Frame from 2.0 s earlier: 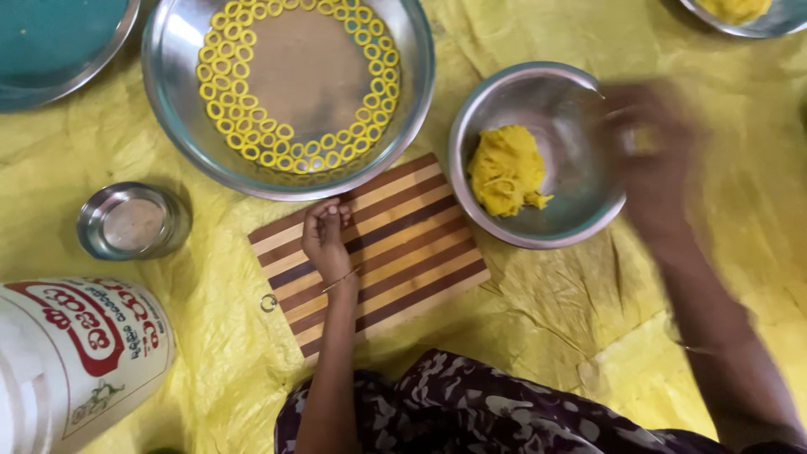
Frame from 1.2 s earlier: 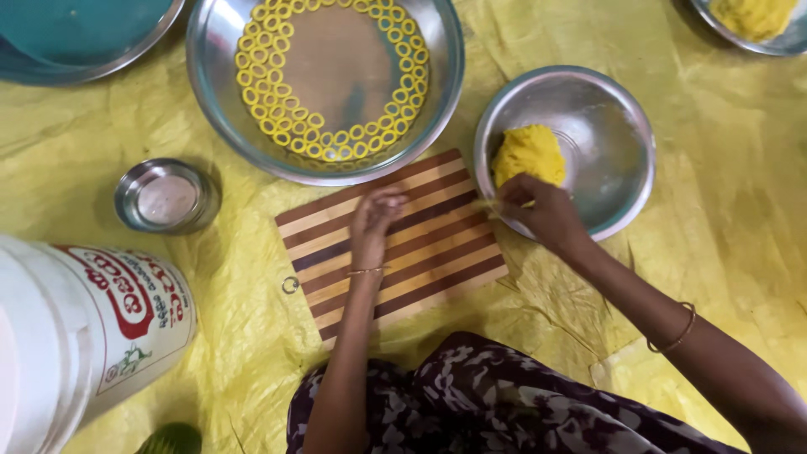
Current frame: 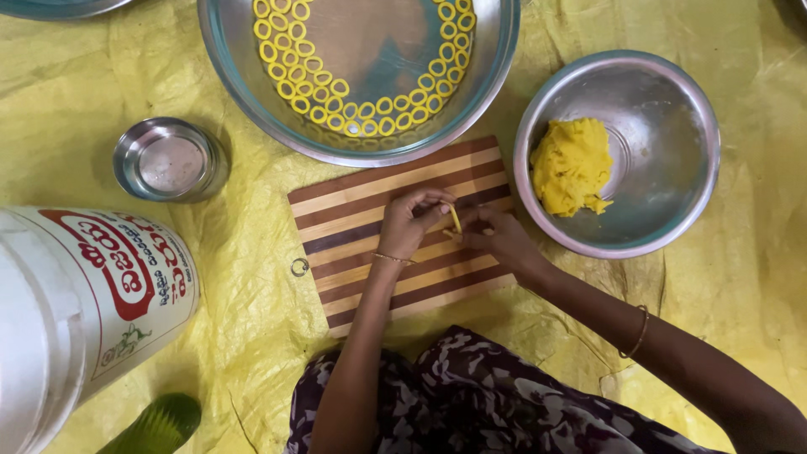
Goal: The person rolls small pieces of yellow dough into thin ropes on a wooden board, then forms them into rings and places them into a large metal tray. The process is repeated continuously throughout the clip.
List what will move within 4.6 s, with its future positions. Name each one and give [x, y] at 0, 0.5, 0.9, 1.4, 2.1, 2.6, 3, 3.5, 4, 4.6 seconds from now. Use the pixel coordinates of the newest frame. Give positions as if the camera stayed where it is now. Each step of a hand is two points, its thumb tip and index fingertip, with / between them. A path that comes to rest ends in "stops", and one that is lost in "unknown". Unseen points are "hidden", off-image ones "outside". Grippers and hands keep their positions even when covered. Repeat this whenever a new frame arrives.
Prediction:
left hand: [447, 209]/[452, 198] [445, 209]/[447, 199] [443, 211]/[445, 202] [440, 216]/[442, 194] [419, 196]/[423, 185] [411, 197]/[416, 185] [410, 194]/[415, 182] [410, 192]/[414, 181] [408, 193]/[412, 183] [439, 204]/[447, 193]
right hand: [460, 241]/[461, 231] [472, 241]/[464, 236] [471, 249]/[467, 239] [469, 273]/[468, 259] [412, 227]/[417, 181] [422, 220]/[431, 184] [402, 243]/[399, 228] [451, 193]/[466, 143] [399, 268]/[395, 244] [482, 238]/[486, 210]

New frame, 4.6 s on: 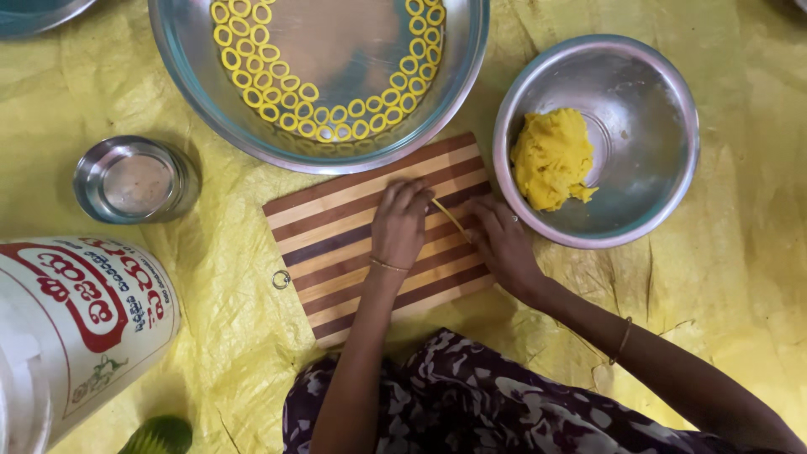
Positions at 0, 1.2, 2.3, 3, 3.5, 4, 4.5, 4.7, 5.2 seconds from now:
yellow dough rope shaped into a ring: [449, 216] [449, 187] [447, 190] [452, 196] [454, 197] [450, 195] [453, 195] [454, 196] [435, 186]
left hand: [424, 202]/[431, 190] [438, 202]/[435, 195] [440, 200]/[441, 187] [442, 204]/[450, 189] [448, 208]/[452, 192] [442, 199]/[444, 190] [445, 205]/[450, 190] [446, 207]/[449, 195] [422, 192]/[426, 185]
right hand: [469, 233]/[472, 205] [458, 186]/[459, 178] [459, 206]/[462, 190] [457, 205]/[468, 193] [460, 205]/[468, 191] [460, 205]/[468, 192] [459, 203]/[468, 190] [461, 204]/[469, 192] [538, 132]/[529, 120]

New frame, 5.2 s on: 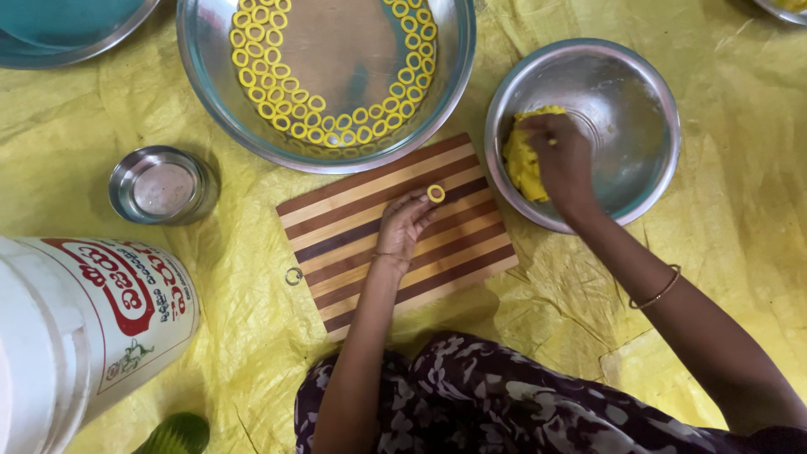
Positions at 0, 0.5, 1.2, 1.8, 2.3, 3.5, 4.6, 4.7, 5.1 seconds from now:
yellow dough rope shaped into a ring: [436, 193] [432, 190] [424, 193] [429, 193] [432, 195] [442, 196] [342, 104] stops
left hand: [425, 199]/[428, 192] [428, 200]/[431, 190] [432, 206]/[426, 200] [432, 207]/[428, 198] [435, 213]/[432, 202] [423, 207]/[428, 203] [427, 203]/[442, 205] stops
right hand: [530, 136]/[522, 125] [539, 146]/[539, 131] [536, 152]/[536, 138] [520, 161]/[515, 150] [468, 207]/[463, 189] [451, 201]/[448, 193] [360, 109]/[352, 103] [359, 110]/[348, 106] [376, 120]/[348, 107]

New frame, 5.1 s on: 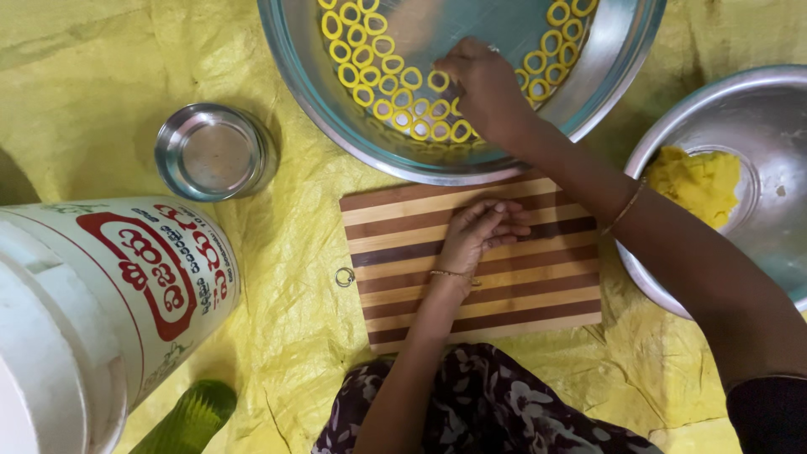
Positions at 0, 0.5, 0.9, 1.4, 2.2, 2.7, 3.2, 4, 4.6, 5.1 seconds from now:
thin yellow dough scrap: hidden hidden hidden [563, 99] [688, 228] [711, 219] [710, 230] [689, 251] stops
left hand: [500, 204]/[516, 206] [500, 203]/[516, 208] [501, 203]/[516, 206] [494, 192]/[510, 195] [469, 163]/[479, 163] [480, 163]/[489, 163] [485, 164]/[494, 164] stops
right hand: [463, 86]/[435, 64] [445, 96]/[428, 57] [444, 90]/[433, 56] [540, 89]/[532, 67] [662, 202]/[674, 186] [688, 189]/[702, 177] [690, 180]/[687, 174] [690, 190]/[692, 186] [694, 192]/[695, 186] [689, 200]/[682, 190]

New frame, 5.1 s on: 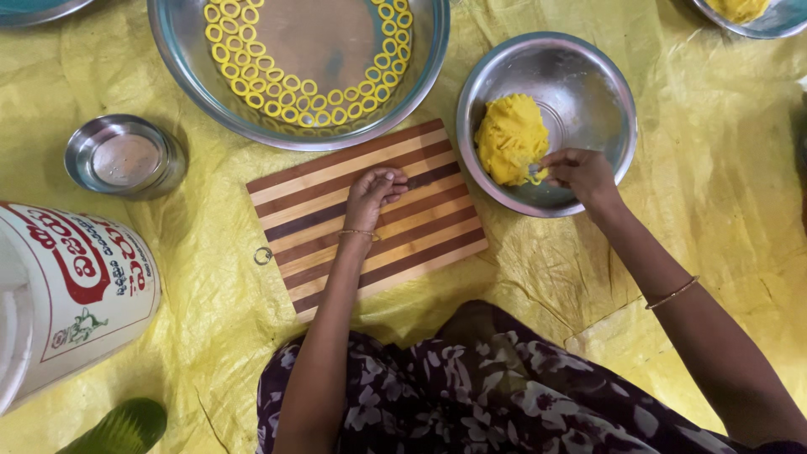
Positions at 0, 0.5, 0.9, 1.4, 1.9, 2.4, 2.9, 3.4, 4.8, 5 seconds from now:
small yellow dough piece: hidden hidden hidden [551, 165] [548, 161] [554, 159] [487, 193] [415, 229] hidden hidden
left hand: [391, 170]/[400, 171] [391, 171]/[399, 172] [391, 171]/[399, 172] [390, 172]/[400, 172] [390, 174]/[399, 174] [390, 174]/[399, 175] [347, 165]/[355, 163] [301, 171]/[309, 168] [293, 176]/[301, 173] [303, 172]/[310, 170]
right hand: [551, 170]/[544, 164] [550, 174]/[545, 164] [550, 173]/[548, 167] [556, 168]/[550, 158] [552, 165]/[552, 159] [559, 167]/[557, 150] [515, 183]/[515, 170] [427, 232]/[424, 224] [374, 204]/[390, 160] [364, 231]/[370, 185]

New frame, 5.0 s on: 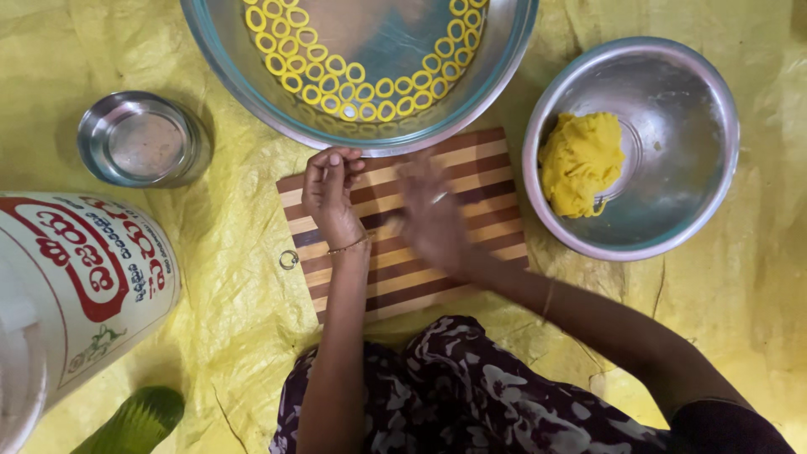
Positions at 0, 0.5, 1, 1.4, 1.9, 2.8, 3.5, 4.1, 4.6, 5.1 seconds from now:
small yellow dough piece: hidden [426, 222] [438, 221] hidden hidden hidden hidden hidden hidden [429, 192]
right hand: [390, 219]/[402, 170] [412, 182]/[434, 139] [425, 171]/[440, 126] [373, 256]/[366, 208] [390, 278]/[378, 247] [403, 188]/[418, 141] [404, 181]/[422, 135] [392, 226]/[395, 179] [373, 279]/[369, 232] [433, 187]/[447, 134]

